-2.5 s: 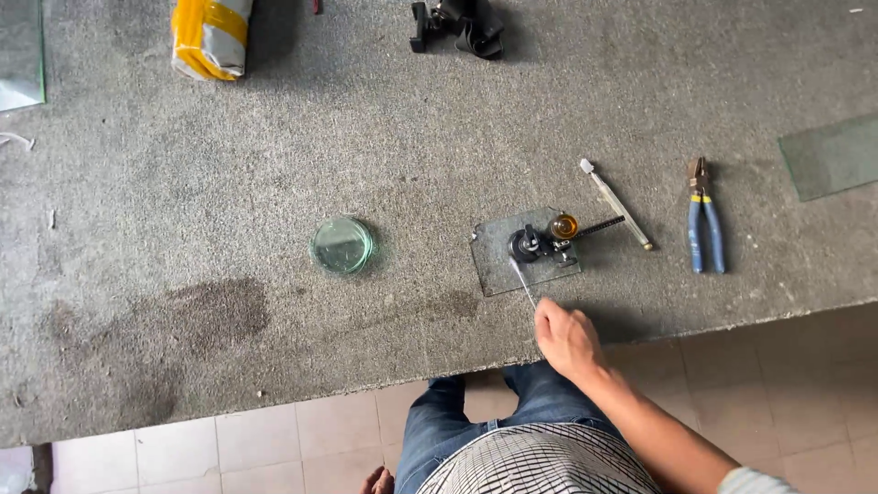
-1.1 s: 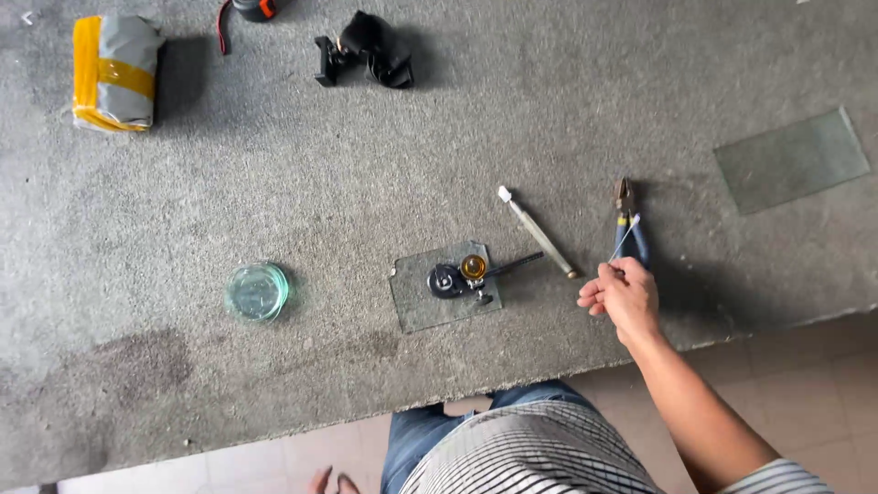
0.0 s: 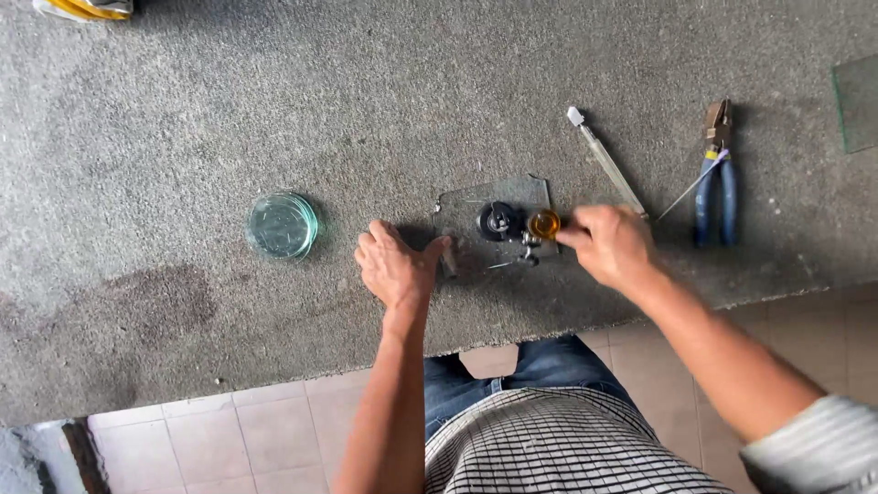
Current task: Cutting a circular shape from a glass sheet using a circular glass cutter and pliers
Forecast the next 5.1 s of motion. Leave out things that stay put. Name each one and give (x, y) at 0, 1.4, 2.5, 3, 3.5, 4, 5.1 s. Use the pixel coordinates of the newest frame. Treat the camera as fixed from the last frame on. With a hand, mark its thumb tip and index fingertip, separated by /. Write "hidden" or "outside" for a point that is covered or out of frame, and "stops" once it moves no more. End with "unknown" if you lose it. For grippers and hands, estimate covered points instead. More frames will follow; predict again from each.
black circle cutter with amber knob: (527, 225) hidden (525, 212) (531, 219) (526, 231) (524, 234) (372, 129)
pen-style glass cutter: (606, 162) (606, 162) (606, 162) (606, 162) (606, 162) (606, 162) (638, 167)
left hand: (446, 245)/(392, 237) (556, 294)/(540, 247) (494, 304)/(472, 263) (489, 292)/(482, 252) (518, 239)/(502, 205) (516, 243)/(504, 210) (380, 156)/(372, 153)
right hand: (574, 236)/(577, 247) (457, 265)/(408, 226) (551, 199)/(597, 153) (555, 219)/(604, 193) (498, 221)/(503, 208) (501, 228)/(509, 209) (631, 182)/(620, 175)

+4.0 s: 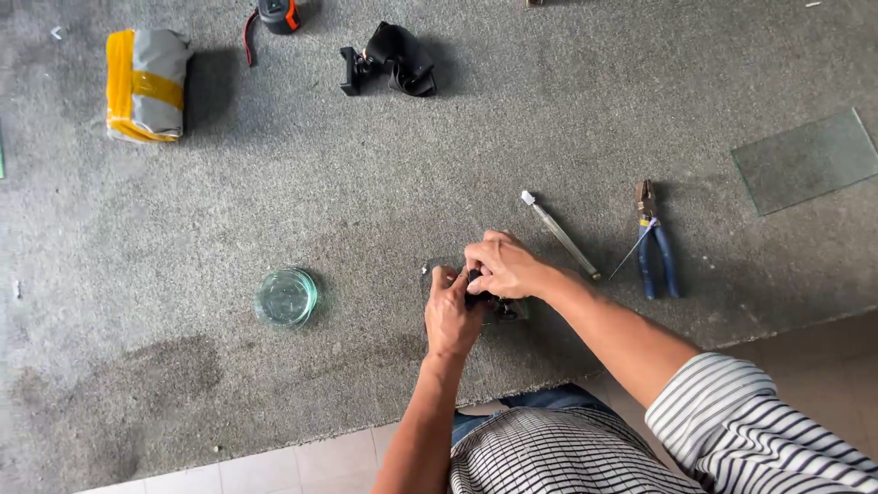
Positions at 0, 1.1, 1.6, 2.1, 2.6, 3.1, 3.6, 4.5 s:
black circle cutter with amber knob: (494, 295) (360, 214) (360, 226) stops
pen-style glass cutter: (561, 236) (573, 235) (539, 296) (554, 307) (575, 342) (543, 342) (532, 348) (477, 356)
left hand: (488, 303)/(475, 275) (367, 235)/(361, 232) (380, 284)/(342, 264) (391, 377)/(377, 360) (429, 345)/(410, 321) stops
right hand: (473, 291)/(480, 274) (570, 246)/(560, 241) (556, 332)/(552, 323) (549, 345)/(553, 340) (533, 336)/(534, 328) (517, 330)/(514, 329) (510, 328)/(515, 332) (457, 331)/(462, 347)

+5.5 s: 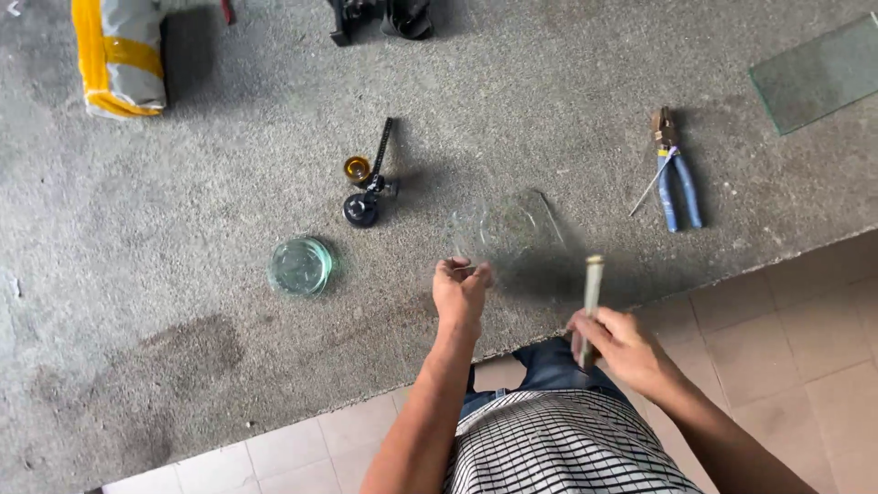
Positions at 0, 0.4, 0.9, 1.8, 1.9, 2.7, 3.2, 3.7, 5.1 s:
pen-style glass cutter: (590, 310) (559, 304) (565, 315) (579, 271) (577, 271) (592, 258) (558, 209) (569, 229) (592, 284)
left hand: (485, 263)/(468, 264) (484, 263)/(479, 268) (414, 277)/(413, 276) (476, 262)/(468, 256) (476, 262)/(469, 257) (476, 259)/(471, 256) (477, 260)/(471, 256) (499, 252)/(475, 247) (496, 248)/(494, 254)
right hand: (572, 324)/(565, 331) (556, 301)/(552, 308) (566, 326)/(566, 327) (560, 257)/(566, 262) (557, 257)/(563, 262) (563, 245)/(570, 250) (540, 197)/(547, 208) (552, 219)/(558, 227) (594, 283)/(593, 295)

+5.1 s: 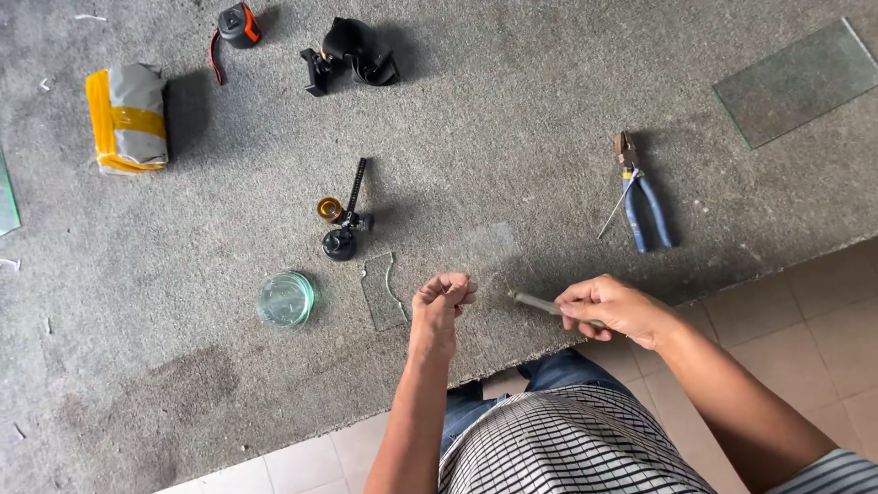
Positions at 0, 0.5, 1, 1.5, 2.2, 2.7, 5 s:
pen-style glass cutter: (557, 309) (558, 308) (508, 260) (501, 321) (484, 334) (480, 334) outside
small glass piece with scored circle: (473, 257) (450, 255) (341, 315) (292, 295) stops
narrow glass offcut with curved notch: (381, 292) (381, 292) (381, 292) (381, 292) (388, 280) (395, 264) hidden
angular glass offcut: hidden (510, 263) (481, 255) (470, 283) (455, 324) (469, 332) hidden
left hand: (465, 276)/(464, 281) (445, 276)/(444, 282) (343, 323)/(334, 326) (282, 303)/(252, 296) (392, 306)/(362, 295) (402, 287)/(369, 279) (730, 207)/(725, 226)
right hand: (558, 308)/(559, 319) (567, 313)/(564, 320) (514, 280)/(527, 253) (495, 342)/(502, 344) (466, 359)/(494, 353) (466, 355)/(474, 353) (838, 385)/(825, 391)

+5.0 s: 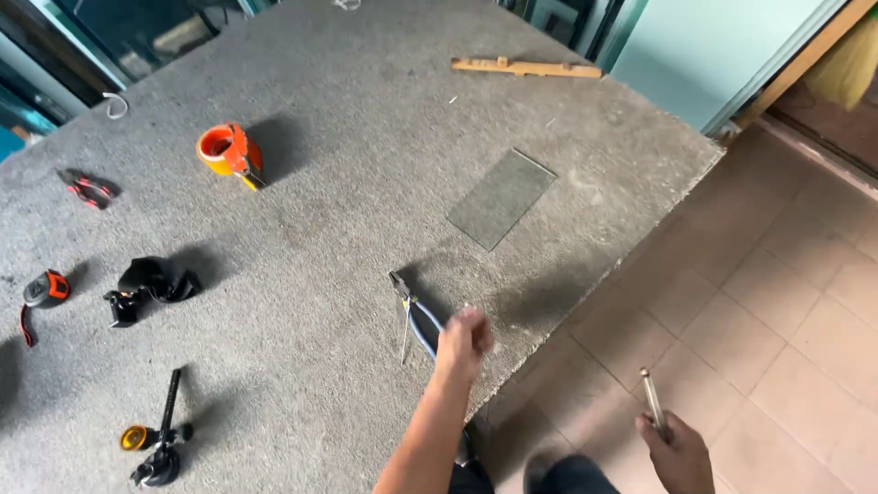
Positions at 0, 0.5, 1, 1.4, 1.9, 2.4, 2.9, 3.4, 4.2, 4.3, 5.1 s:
black circle cutter with amber knob: (160, 440) (160, 440) (160, 440) (160, 440) (160, 440) (199, 437) (188, 444) (297, 485) (293, 480) (294, 479) (292, 467)
pen-style glass cutter: (656, 409) (595, 334) (549, 277) (518, 239) hidden hidden hidden (479, 271) stops
rectangular glass sheet: (502, 199) (521, 199) (458, 244) (351, 428) (305, 454) stops
left hand: (478, 317)/(475, 335) (486, 253)/(485, 258) (439, 273)/(435, 282) (311, 484)/outside outside outside outside outside outside/(235, 490) outside/(242, 489) outside/(254, 475)

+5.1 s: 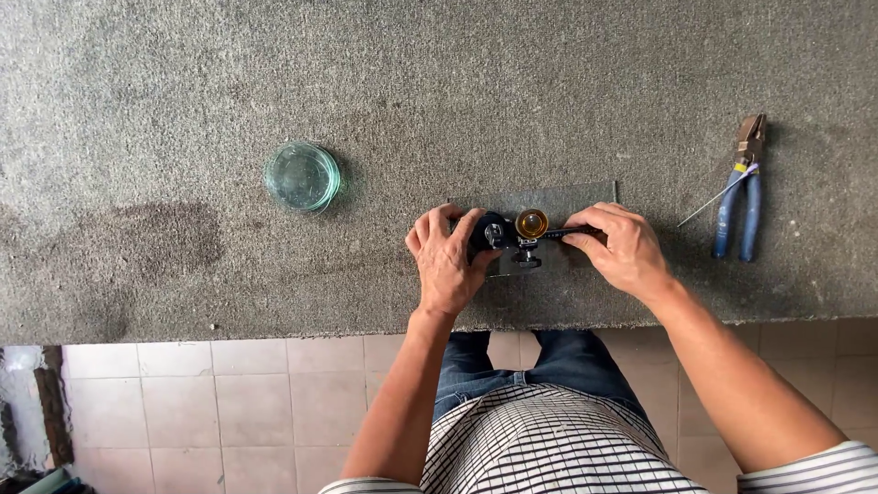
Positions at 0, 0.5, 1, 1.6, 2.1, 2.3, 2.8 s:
black circle cutter with amber knob: (519, 235) (522, 234) (520, 237) (501, 237) (505, 236) (511, 234) (519, 237)
left hand: (502, 257)/(481, 212) (502, 258)/(483, 213) (489, 259)/(485, 217) (494, 257)/(485, 216) (501, 256)/(487, 214) (499, 254)/(484, 215) (412, 352)/(362, 333)
right hand: (568, 237)/(568, 227) (569, 235)/(567, 225) (543, 237)/(548, 219) (485, 240)/(499, 229) (488, 223)/(513, 229) (487, 210)/(514, 227) (688, 223)/(686, 245)

